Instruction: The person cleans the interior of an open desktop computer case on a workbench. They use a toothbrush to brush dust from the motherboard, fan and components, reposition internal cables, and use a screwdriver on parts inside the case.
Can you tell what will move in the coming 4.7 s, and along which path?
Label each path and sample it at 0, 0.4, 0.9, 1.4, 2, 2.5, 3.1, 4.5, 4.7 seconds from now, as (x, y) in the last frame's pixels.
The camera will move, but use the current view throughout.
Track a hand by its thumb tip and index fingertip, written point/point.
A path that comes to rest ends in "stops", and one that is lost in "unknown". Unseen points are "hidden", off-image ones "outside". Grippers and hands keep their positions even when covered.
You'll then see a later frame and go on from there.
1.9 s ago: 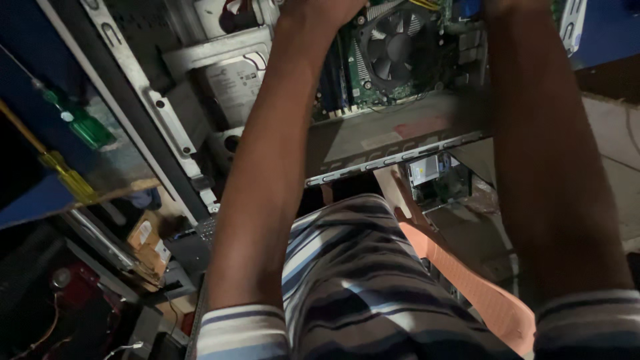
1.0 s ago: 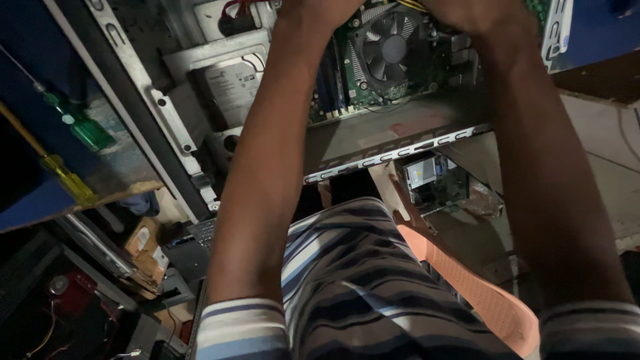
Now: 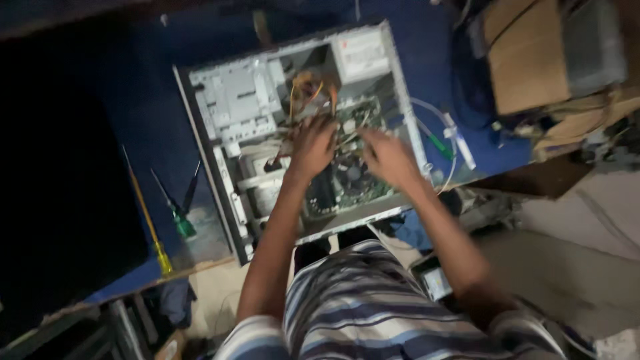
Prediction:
white and blue toothbrush: (460, 143) (447, 133) (466, 132) (367, 155) (357, 178) (380, 153) (348, 175) (471, 99) (434, 119)
bundle of multicoloured power cables: (312, 105) (315, 116) (315, 116) (315, 116) (315, 116) (315, 116) (328, 112) (322, 114) (319, 116)
left hand: (334, 138)/(337, 120) (302, 185)/(299, 161) (308, 188)/(306, 168) (321, 198)/(322, 179) (315, 188)/(312, 172) (312, 180)/(310, 167) (321, 164)/(323, 159) (313, 179)/(320, 154) (311, 170)/(317, 156)
right hand: (367, 151)/(359, 128) (453, 142)/(455, 136) (467, 148)/(471, 138) (395, 160)/(385, 151) (384, 194)/(369, 180) (404, 168)/(406, 168) (385, 184)/(369, 171) (450, 128)/(447, 136) (427, 135)/(441, 124)

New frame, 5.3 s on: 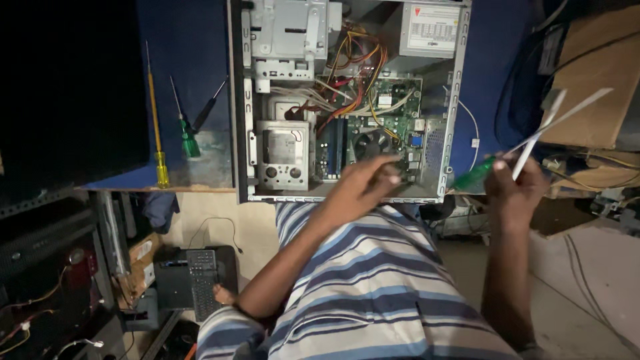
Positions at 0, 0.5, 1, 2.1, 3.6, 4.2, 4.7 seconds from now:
white and blue toothbrush: (537, 136) (373, 116) (414, 121) (425, 108) hidden (354, 171) (353, 119)
long green-handled screwdriver: (505, 157) (177, 125) (171, 126) (163, 120) (163, 145) stops
short green-handled screwdriver: (186, 130) (186, 130) (186, 130) (174, 127) (171, 137) stops
left hand: (393, 179)/(400, 151) (200, 158)/(193, 159) (190, 134)/(177, 140) (189, 142)/(169, 134) (256, 123)/(244, 98) stops
right hand: (496, 164)/(501, 159) (364, 149)/(359, 142) (402, 150)/(395, 147) (425, 141)/(424, 137) (378, 177)/(379, 179) (376, 179)/(370, 173) (378, 133)/(371, 124)

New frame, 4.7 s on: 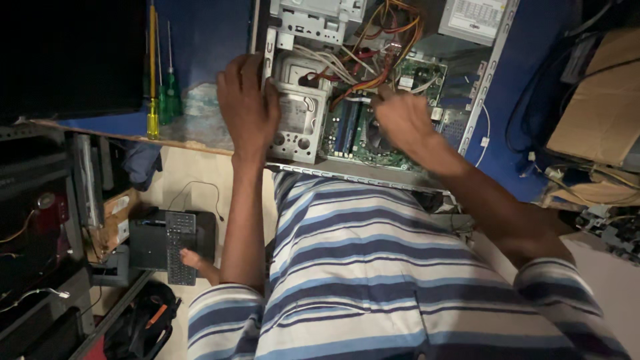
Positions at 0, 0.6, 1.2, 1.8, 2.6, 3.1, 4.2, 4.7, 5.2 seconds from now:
white and blue toothbrush: (365, 99) (387, 113) (361, 155) (380, 100) (393, 95) (358, 127) (371, 153) hidden hidden
right hand: (387, 118)/(382, 107) (403, 139)/(404, 128) (382, 171)/(387, 170) (410, 104)/(404, 100) (416, 105)/(413, 95) (381, 142)/(381, 143) (391, 162)/(385, 157) (382, 157)/(380, 155) (386, 164)/(382, 164)

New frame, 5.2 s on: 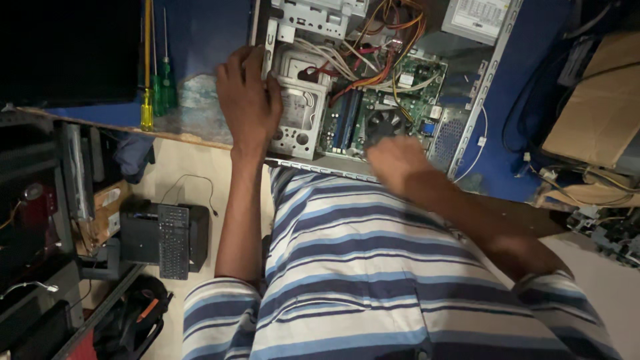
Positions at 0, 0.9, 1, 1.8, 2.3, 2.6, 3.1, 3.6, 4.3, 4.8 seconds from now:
white and blue toothbrush: hidden (351, 140) (350, 139) (344, 135) (348, 138) (352, 117) (346, 116) (348, 129) (347, 144) (347, 131)
right hand: (383, 162)/(379, 161) (383, 134)/(383, 135) (385, 132)/(383, 131) (376, 152)/(359, 141) (390, 150)/(364, 141) (392, 145)/(373, 123) (368, 142)/(359, 134) (377, 141)/(362, 132) (386, 158)/(370, 147) (378, 154)/(363, 138)

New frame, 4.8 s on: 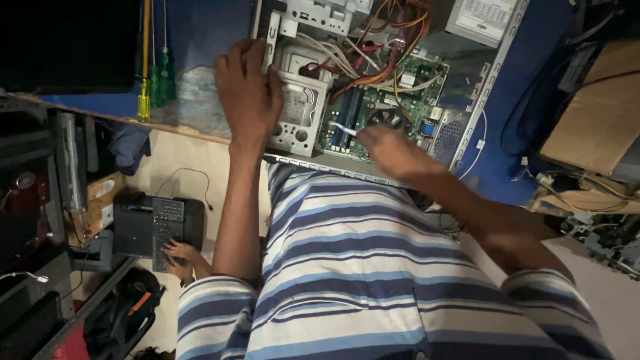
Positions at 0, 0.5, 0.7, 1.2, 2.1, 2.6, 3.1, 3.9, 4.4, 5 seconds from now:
white and blue toothbrush: (346, 129) (342, 136) (353, 123) (348, 153) (361, 136) (453, 55) (489, 27) (440, 63) (482, 61) (459, 61)
left hand: (270, 69)/(263, 40) (267, 72)/(262, 41) (266, 72)/(260, 42) (268, 71)/(262, 41) (264, 73)/(258, 41) (260, 73)/(254, 45) (258, 72)/(252, 43) (256, 71)/(248, 43) (259, 74)/(252, 45) (261, 73)/(253, 45)
right hand: (377, 153)/(362, 137) (372, 163)/(358, 147) (381, 150)/(370, 140) (375, 164)/(365, 152) (391, 161)/(380, 144) (465, 107)/(460, 86) (468, 85)/(475, 59) (432, 113)/(438, 91) (516, 87)/(508, 76) (483, 77)/(475, 60)

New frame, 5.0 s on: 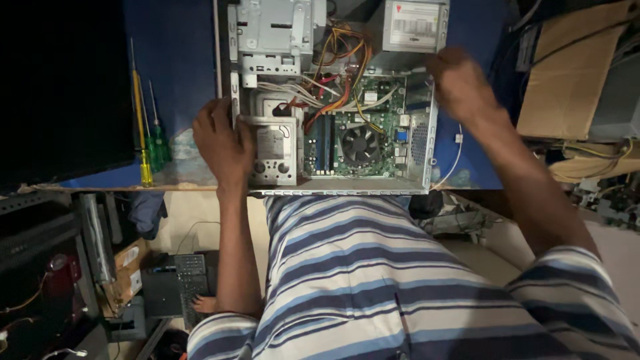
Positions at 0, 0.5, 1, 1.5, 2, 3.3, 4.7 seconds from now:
white and blue toothbrush: (418, 69) (413, 65) (422, 33) (405, 40) (410, 9) (388, 34) (305, 74)
bundle of multicoloured power cables: (345, 72) (345, 72) (345, 72) (346, 56) (349, 51) (348, 50) (350, 66)
left hand: (241, 122)/(229, 100) (239, 122)/(227, 101) (260, 119)/(249, 96) (356, 84)/(352, 43) (360, 84)/(352, 42) (356, 82)/(349, 41) (244, 113)/(221, 88)
right hand: (444, 77)/(432, 65) (440, 82)/(433, 64) (469, 56)/(463, 49) (446, 39)/(443, 29) (443, 30)/(436, 6) (418, 39)/(413, 25) (342, 66)/(335, 60)

